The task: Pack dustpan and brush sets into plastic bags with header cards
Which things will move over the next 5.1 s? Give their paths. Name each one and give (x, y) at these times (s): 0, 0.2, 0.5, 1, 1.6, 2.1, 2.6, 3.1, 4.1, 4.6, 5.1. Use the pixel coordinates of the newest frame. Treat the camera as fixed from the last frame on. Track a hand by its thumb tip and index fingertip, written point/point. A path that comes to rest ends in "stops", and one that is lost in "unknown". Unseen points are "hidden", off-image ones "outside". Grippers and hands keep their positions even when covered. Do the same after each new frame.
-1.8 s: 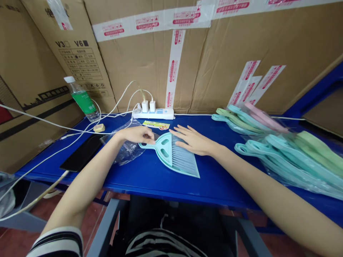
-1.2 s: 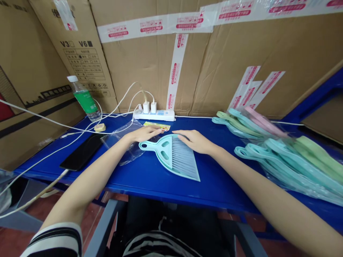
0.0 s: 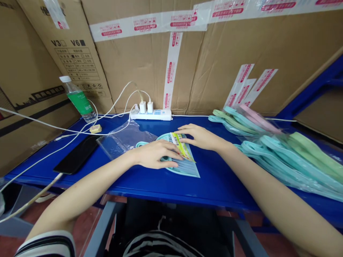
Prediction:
light blue dustpan and brush set: (174, 153) (174, 153) (174, 153) (174, 153) (174, 151) (175, 147) (175, 147) (177, 141) (181, 125) stops
yellow printed header card: (181, 146) (183, 148) (184, 151) (185, 153) (184, 151) (184, 147) (184, 147) (187, 139) (192, 122) stops
clear plastic bag: (124, 141) (124, 141) (124, 141) (124, 141) (124, 141) (124, 141) (124, 141) (124, 141) (128, 146) (130, 144) (131, 145)
left hand: (178, 167)/(185, 163) (178, 168)/(181, 169) (178, 174)/(185, 167) (178, 176)/(186, 171) (177, 173)/(186, 169) (179, 167)/(186, 161) (169, 164)/(171, 131) (169, 154)/(168, 124) (118, 148)/(129, 139) (135, 149)/(132, 140) (137, 150)/(134, 148)
right hand: (178, 140)/(172, 136) (177, 144)/(174, 139) (179, 146)/(173, 136) (179, 143)/(173, 139) (179, 140)/(173, 132) (181, 135)/(176, 129) (184, 133)/(185, 132) (182, 132)/(182, 128) (190, 124)/(184, 113) (192, 121)/(187, 110) (192, 121)/(186, 110)

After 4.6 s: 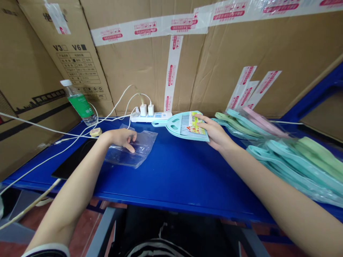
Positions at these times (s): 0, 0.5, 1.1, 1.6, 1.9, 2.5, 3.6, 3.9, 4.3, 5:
light blue dustpan and brush set: (185, 126) (183, 126) (180, 134) (168, 143) (167, 143) (166, 144) (152, 146) stops
yellow printed header card: (196, 124) (196, 124) (191, 129) (180, 139) (180, 139) (177, 142) (166, 146) (165, 148) (165, 146) (160, 152)
clear plastic bag: (130, 148) (131, 150) (135, 142) (139, 146) (143, 146) (148, 148) (151, 148) (152, 149) (152, 148) (157, 154)
left hand: (135, 153)/(132, 144) (137, 154)/(134, 153) (140, 135)/(142, 132) (128, 128)/(130, 131) (128, 138)/(132, 143) (136, 141)/(139, 142) (121, 140)/(125, 143) (122, 140)/(127, 143) (123, 139)/(128, 142) (131, 130)/(136, 126)
right hand: (194, 125)/(188, 113) (193, 125)/(187, 113) (188, 132)/(182, 121) (178, 142)/(173, 130) (178, 141)/(173, 129) (173, 140)/(171, 128) (170, 145)/(165, 137) (168, 145)/(162, 139) (171, 144)/(164, 136) (182, 138)/(175, 131)

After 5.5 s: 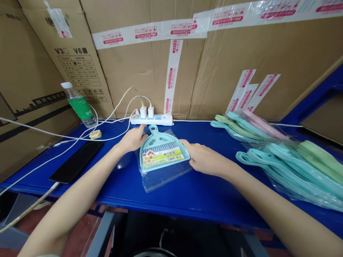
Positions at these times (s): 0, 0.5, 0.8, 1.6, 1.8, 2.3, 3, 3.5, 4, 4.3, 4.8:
yellow printed header card: (162, 155) (164, 161) stops
left hand: (146, 136)/(149, 129) (155, 139)/(161, 135) (155, 139)/(161, 135) (155, 170)/(169, 161) (155, 169)/(167, 162) (155, 170)/(160, 167) (154, 169)/(154, 169) (156, 168)/(153, 169) (154, 166)/(152, 167) stops
right hand: (194, 159)/(178, 146) (185, 169)/(174, 151) (186, 165)/(175, 152) (183, 165)/(178, 157) (183, 165)/(178, 157) (184, 164)/(181, 160) (184, 163)/(184, 167) (183, 163)/(183, 166) (182, 163)/(182, 166) (181, 163)/(180, 166) (183, 164)/(184, 170)

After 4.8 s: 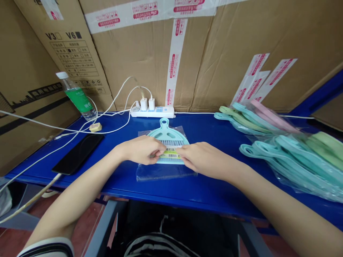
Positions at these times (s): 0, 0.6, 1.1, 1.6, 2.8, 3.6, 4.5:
clear plastic bag: (165, 152) (165, 152) (165, 151) (167, 150) (168, 145) stops
left hand: (152, 158)/(153, 159) (145, 163)/(153, 167) (141, 166)/(149, 172) (141, 166)/(149, 168) (154, 150)/(151, 156) (141, 149)/(147, 145) (139, 150)/(150, 154)
right hand: (184, 157)/(184, 163) (194, 157)/(186, 163) (197, 166)/(189, 168) (196, 161)/(191, 169) (188, 153)/(185, 156) (186, 152)/(183, 147) (190, 152)/(185, 148)

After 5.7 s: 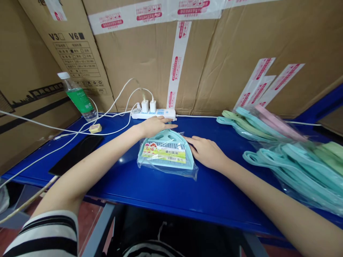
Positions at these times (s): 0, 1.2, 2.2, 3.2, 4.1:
left hand: (159, 127)/(173, 128) (130, 180)/(157, 176) (148, 156)/(146, 163) (144, 155)/(142, 158) (144, 156)/(145, 153)
right hand: (188, 144)/(178, 138) (193, 164)/(187, 167) (188, 159)/(194, 161) (183, 156)/(188, 160) (186, 151)/(189, 153)

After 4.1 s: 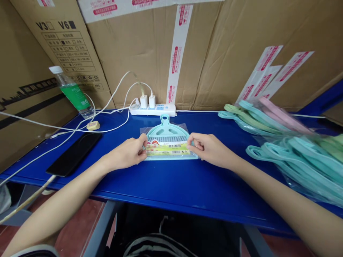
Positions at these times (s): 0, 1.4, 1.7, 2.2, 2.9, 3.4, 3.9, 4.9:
left hand: (144, 153)/(145, 149) (169, 158)/(186, 158) (167, 157)/(188, 158) (171, 159)/(186, 155) (158, 156)/(165, 147) (137, 149)/(139, 151) (138, 144)/(142, 148) (145, 152)/(153, 151)
right hand: (188, 147)/(190, 148) (182, 144)/(179, 129) (182, 143)/(182, 141) (182, 141)/(179, 127) (185, 151)/(176, 152) (188, 146)/(183, 148) (182, 150)/(176, 147) (181, 151)/(178, 151)

